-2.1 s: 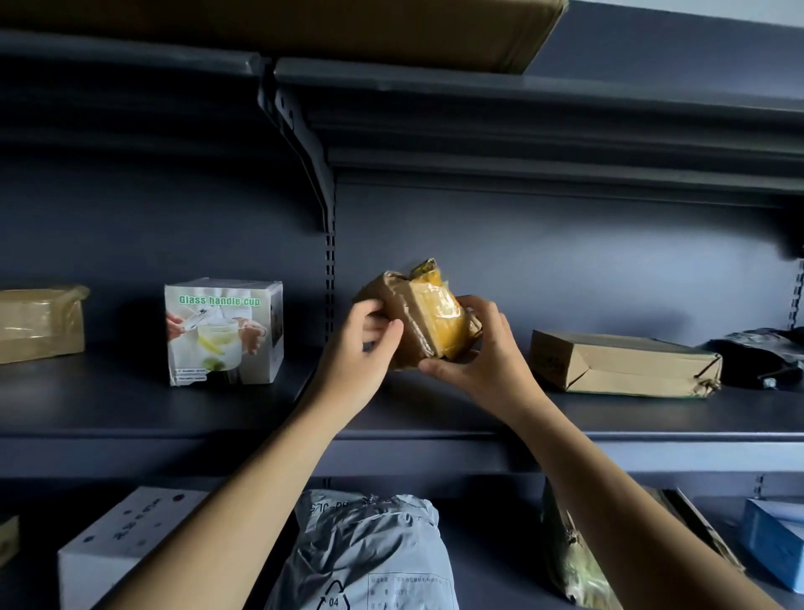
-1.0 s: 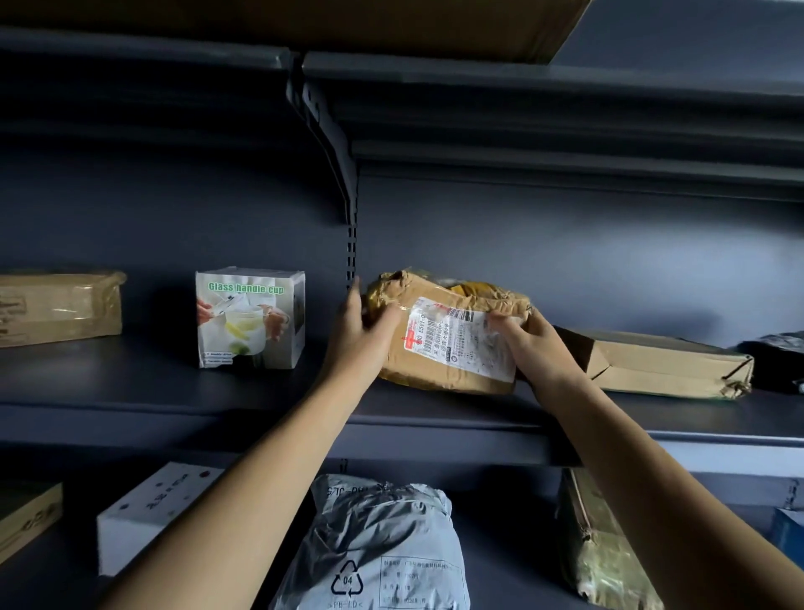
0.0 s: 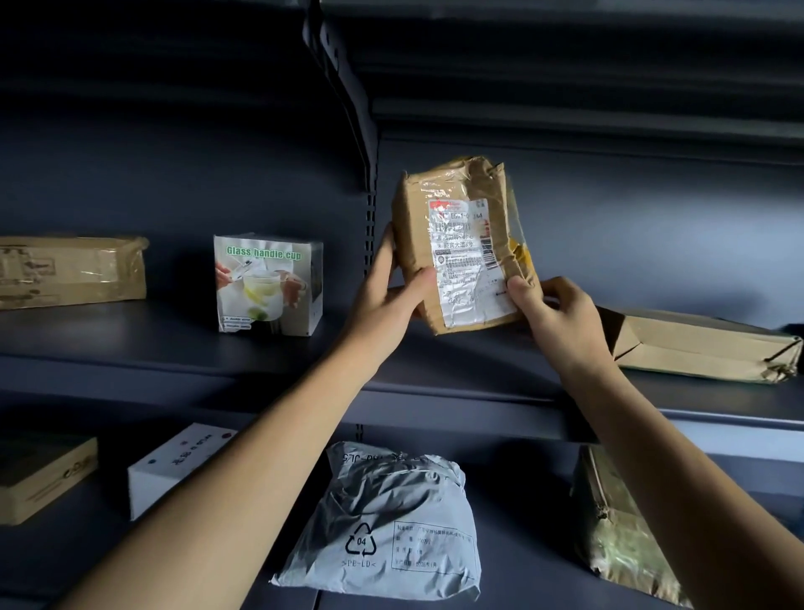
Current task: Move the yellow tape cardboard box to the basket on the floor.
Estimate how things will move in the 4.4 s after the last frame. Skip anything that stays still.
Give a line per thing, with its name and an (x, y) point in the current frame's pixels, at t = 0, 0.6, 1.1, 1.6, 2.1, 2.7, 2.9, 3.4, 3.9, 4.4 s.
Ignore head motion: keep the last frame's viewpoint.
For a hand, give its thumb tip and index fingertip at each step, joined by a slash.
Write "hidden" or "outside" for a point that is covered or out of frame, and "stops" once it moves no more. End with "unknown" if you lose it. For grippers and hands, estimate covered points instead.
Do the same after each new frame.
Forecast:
crumpled cardboard box with yellow tape: (465, 247) (471, 236) (540, 278) hidden hidden hidden hidden hidden hidden hidden
left hand: (441, 270)/(409, 218) (422, 270)/(388, 218) (471, 304)/(456, 262) outside unknown
right hand: (514, 275)/(518, 287) (514, 281)/(537, 238) (577, 330)/(586, 295) outside unknown

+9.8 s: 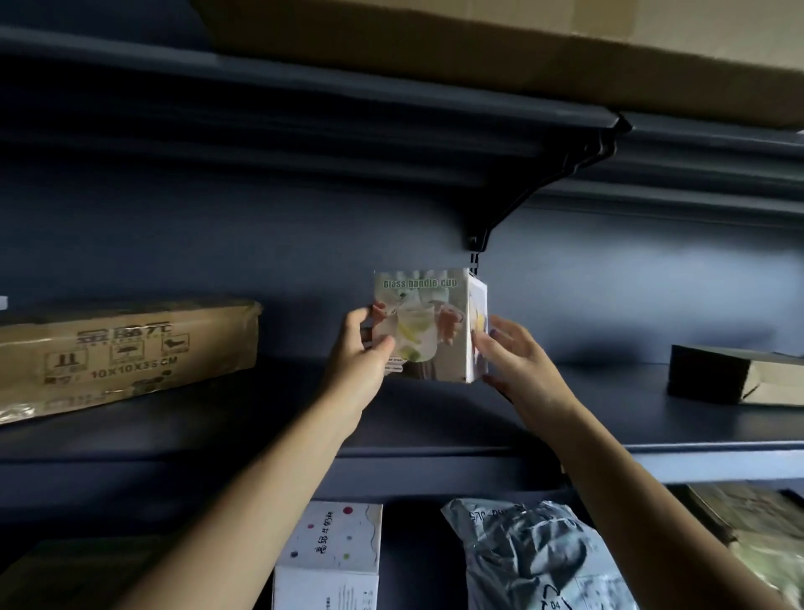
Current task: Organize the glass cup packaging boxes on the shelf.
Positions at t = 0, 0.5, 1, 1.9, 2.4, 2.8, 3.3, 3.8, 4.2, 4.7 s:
white glass cup packaging box: (430, 325) (428, 322) (429, 314) (422, 323) (413, 324) (407, 318) (414, 307) (415, 331) (413, 337) (413, 323)
left hand: (387, 337)/(380, 310) (411, 330)/(386, 319) (365, 309)/(359, 307) (357, 317)/(362, 336) (396, 328)/(375, 331) (369, 311)/(359, 326) (388, 315)/(367, 315) (344, 296)/(356, 339) (344, 290)/(364, 325) (371, 347)/(368, 299)
right hand: (474, 329)/(473, 318) (449, 323)/(472, 312) (466, 320)/(433, 332) (467, 328)/(451, 317) (467, 335)/(478, 323) (421, 338)/(429, 314) (471, 336)/(459, 322) (475, 331)/(451, 341) (469, 322)/(444, 344) (446, 339)/(454, 316)

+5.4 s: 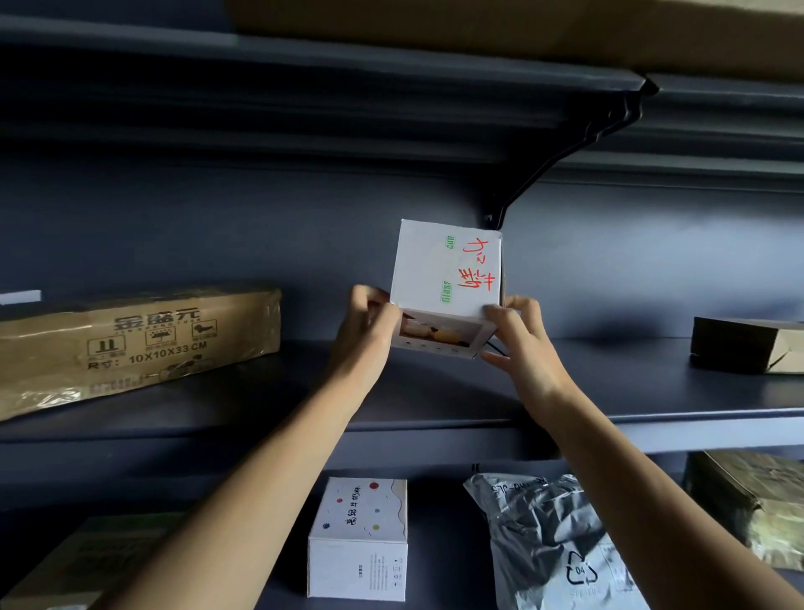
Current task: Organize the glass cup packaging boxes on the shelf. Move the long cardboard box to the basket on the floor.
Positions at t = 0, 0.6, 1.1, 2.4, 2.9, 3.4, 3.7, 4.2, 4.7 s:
white glass cup packaging box: (446, 287) (442, 321) (449, 331) stops
long brown cardboard box: (141, 347) (141, 347) (141, 347) (46, 369) (78, 359) (154, 314) (176, 301) (136, 356) (166, 359)
left hand: (407, 298)/(395, 302) (401, 314)/(391, 287) (353, 327)/(365, 319) (29, 289)/(72, 292) (102, 311)/(114, 341) (146, 296)/(137, 255) (128, 276)/(143, 229) (50, 323)/(97, 308) (121, 328)/(127, 297)
right hand: (488, 306)/(491, 310) (477, 298)/(475, 294) (442, 326)/(430, 293) (146, 306)/(193, 305) (243, 342)/(224, 347) (266, 338)/(307, 298) (313, 335)/(343, 257) (319, 330)/(361, 243) (302, 326)/(327, 303)

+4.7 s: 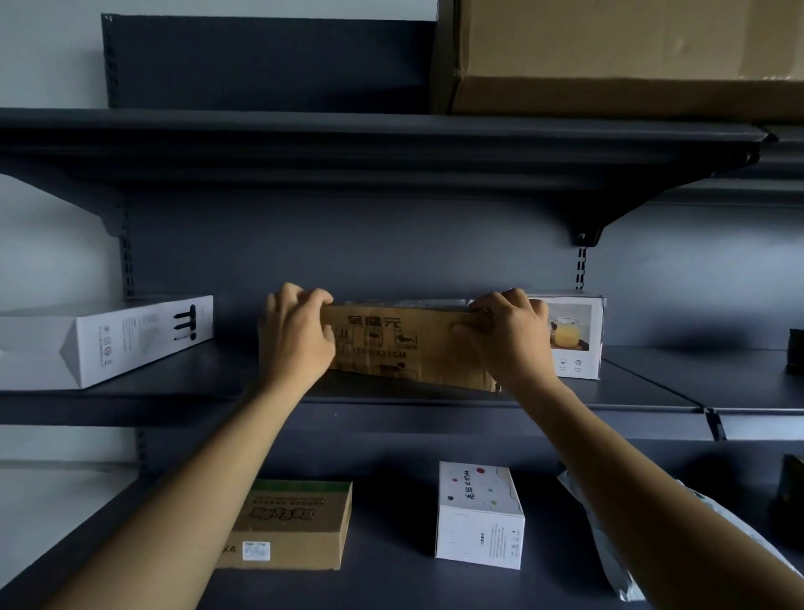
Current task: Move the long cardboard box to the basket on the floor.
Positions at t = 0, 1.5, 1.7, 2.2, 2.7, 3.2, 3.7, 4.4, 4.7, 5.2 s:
long brown cardboard box: (396, 343) (466, 366) (508, 384) (727, 466) outside outside hidden hidden hidden hidden
left hand: (325, 323)/(327, 300) (427, 327)/(408, 336) (462, 343)/(445, 357) (672, 441)/(634, 443) outside outside unknown
right hand: (458, 325)/(473, 307) (490, 343)/(493, 343) (530, 335)/(523, 352) (733, 421)/(719, 416) outside outside unknown

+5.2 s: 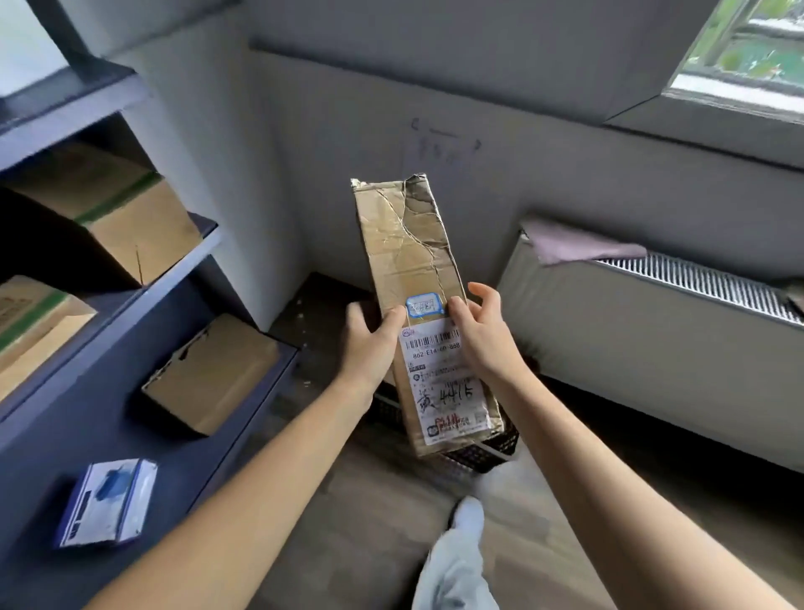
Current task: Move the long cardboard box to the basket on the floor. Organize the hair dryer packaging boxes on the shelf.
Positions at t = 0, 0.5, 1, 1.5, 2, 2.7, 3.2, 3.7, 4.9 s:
long brown cardboard box: (425, 317) (453, 311) (454, 350) (451, 342) (445, 341) (444, 323) (444, 323) hidden hidden
left hand: (403, 307)/(383, 302) (447, 309)/(444, 311) (455, 358)/(454, 360) (454, 361)/(448, 359) (446, 357)/(439, 350) (440, 325)/(433, 323) (348, 292)/(329, 281) unknown
right hand: (451, 297)/(462, 286) (466, 295)/(467, 292) (468, 338)/(465, 334) (456, 343)/(452, 334) (457, 346)/(454, 337) (457, 317)/(453, 308) (373, 252)/(359, 245) unknown

